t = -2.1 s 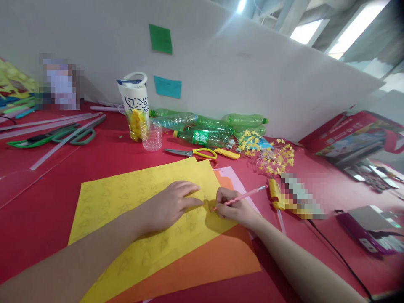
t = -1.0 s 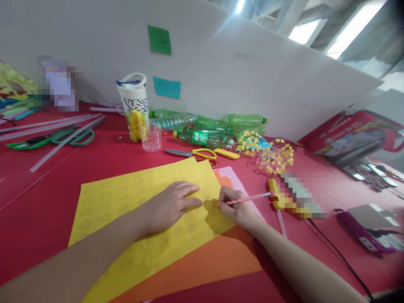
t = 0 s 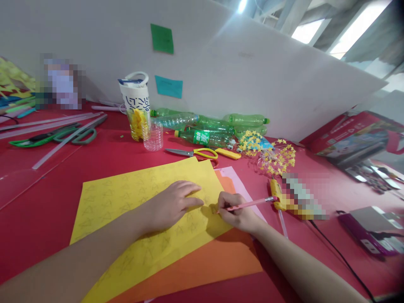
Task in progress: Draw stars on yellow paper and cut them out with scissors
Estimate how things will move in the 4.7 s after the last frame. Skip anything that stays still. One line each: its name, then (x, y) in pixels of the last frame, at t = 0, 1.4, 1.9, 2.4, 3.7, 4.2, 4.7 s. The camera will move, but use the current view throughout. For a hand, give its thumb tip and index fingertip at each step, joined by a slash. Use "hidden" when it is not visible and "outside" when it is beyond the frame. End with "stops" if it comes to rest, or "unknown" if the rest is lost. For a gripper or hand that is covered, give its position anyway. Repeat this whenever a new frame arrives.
pink pencil: (248, 205) (227, 201) (228, 195) hidden (252, 185) (251, 193) (244, 193)
yellow sheet with drawn stars: (153, 221) (153, 221) (153, 221) (153, 221) (194, 231) (202, 238) (201, 227)
stack of yellow, orange and pink paper: (203, 257) (203, 257) (203, 257) (203, 257) (244, 266) (252, 280) (219, 212)
left hand: (191, 205)/(205, 206) (175, 213)/(175, 183) (176, 211)/(179, 193) (173, 206)/(178, 190) (172, 199)/(177, 180) (179, 208)/(183, 194) (180, 201)/(187, 188)
right hand: (224, 214)/(226, 213) (219, 191)/(217, 182) (220, 191)/(220, 182) unknown

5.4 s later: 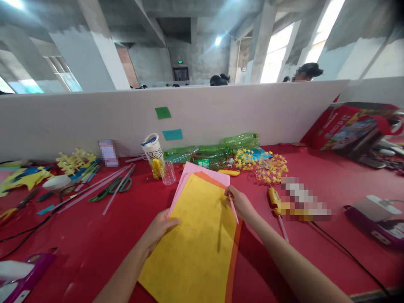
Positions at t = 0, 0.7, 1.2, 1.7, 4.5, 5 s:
pink pencil: (233, 208) (254, 202) (260, 193) (237, 194) hidden hidden
yellow sheet with drawn stars: (196, 237) (208, 231) (203, 209) (184, 240) (199, 186) (209, 219)
stack of yellow, orange and pink paper: (205, 227) (112, 258) (102, 256) (119, 227) stops
red and yellow scissors: (198, 182) (198, 182) (198, 182) (198, 182) (254, 175) (242, 181)
left hand: (183, 218)/(186, 212) (92, 253)/(89, 244) (146, 210)/(148, 204) (153, 235)/(159, 226) (194, 207)/(198, 206) unknown
right hand: (229, 199)/(227, 199) (238, 195)/(240, 193) (244, 190)/(247, 188) (238, 191)/(235, 190) (239, 184)/(247, 187) (234, 189)/(236, 190)

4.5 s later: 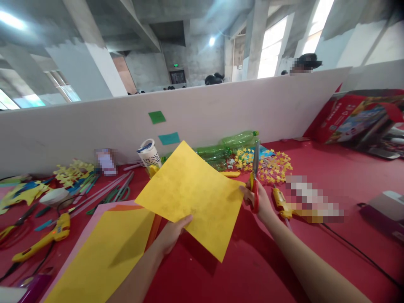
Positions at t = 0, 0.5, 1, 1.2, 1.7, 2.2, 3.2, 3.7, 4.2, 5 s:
yellow sheet with drawn stars: (194, 195) (211, 234) (203, 211) (203, 201) (200, 200) (203, 193) (167, 171) (171, 172) (176, 173) (180, 174)
red and yellow scissors: (254, 178) (242, 186) (259, 186) (260, 187) (249, 183) (263, 181) (218, 217) (215, 220) stops
right hand: (240, 188)/(248, 191) (235, 194)/(237, 195) (241, 188)/(240, 183) (240, 190)/(240, 187) (239, 188)/(247, 191) (247, 186)/(257, 187) (216, 224)/(229, 229) (214, 226)/(227, 234) stops

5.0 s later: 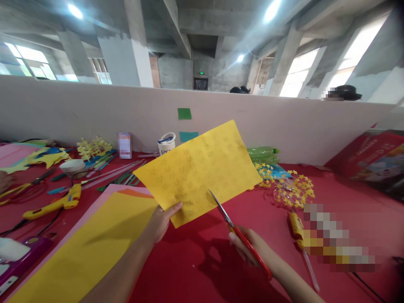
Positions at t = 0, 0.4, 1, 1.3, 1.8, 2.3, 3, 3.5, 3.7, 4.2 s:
yellow sheet with drawn stars: (199, 172) (200, 174) (205, 178) (204, 179) (208, 184) (210, 190) (213, 195) (213, 199) (216, 200) (205, 210)
left hand: (181, 202)/(181, 192) (182, 203)/(182, 192) (188, 207)/(189, 198) (188, 207)/(190, 199) (190, 211)/(193, 202) (193, 216)/(197, 208) (198, 221)/(202, 211) (200, 224)/(202, 213) (202, 228)/(206, 219) (185, 207)/(187, 201)
right hand: (227, 235)/(238, 248) (227, 230)/(236, 245) (228, 228)/(235, 245) (227, 228)/(237, 245) (227, 228)/(236, 243) (225, 230)/(235, 243) (231, 227)/(231, 245) (231, 229)/(231, 245) (233, 226)/(229, 241) (228, 235)/(231, 246)

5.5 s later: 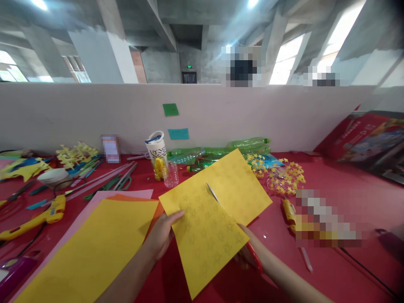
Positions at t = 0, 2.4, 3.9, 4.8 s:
yellow sheet with drawn stars: (211, 215) (203, 240) (207, 218) (174, 182)
red and yellow scissors: (232, 219) (229, 215) (259, 194) (239, 208)
yellow paper half-sheet offcut: hidden (234, 198) (211, 228) (211, 228)
left hand: (185, 211)/(186, 204) (187, 217)/(190, 212) (189, 228)/(192, 220) (168, 197)/(163, 191)
right hand: (228, 238)/(223, 247) (224, 219)/(230, 238) (240, 203)/(251, 210) (230, 217)/(241, 224)

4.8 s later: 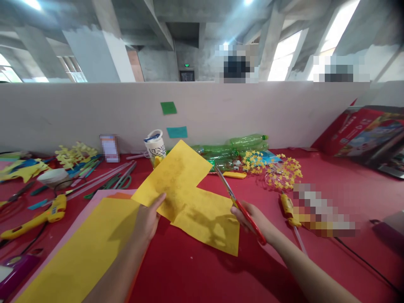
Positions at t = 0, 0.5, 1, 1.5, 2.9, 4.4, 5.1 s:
yellow sheet with drawn stars: (173, 178) (178, 181) (181, 182) (180, 183) (183, 185) stops
left hand: (167, 194)/(162, 188) (169, 196)/(163, 188) (170, 197)/(164, 188) (169, 196)/(163, 187) (175, 199)/(169, 188) (173, 200)/(169, 189) (170, 199)/(170, 192)
right hand: (229, 212)/(239, 218) (226, 217)/(238, 222) (227, 212)/(237, 221) (226, 217)/(237, 224) stops

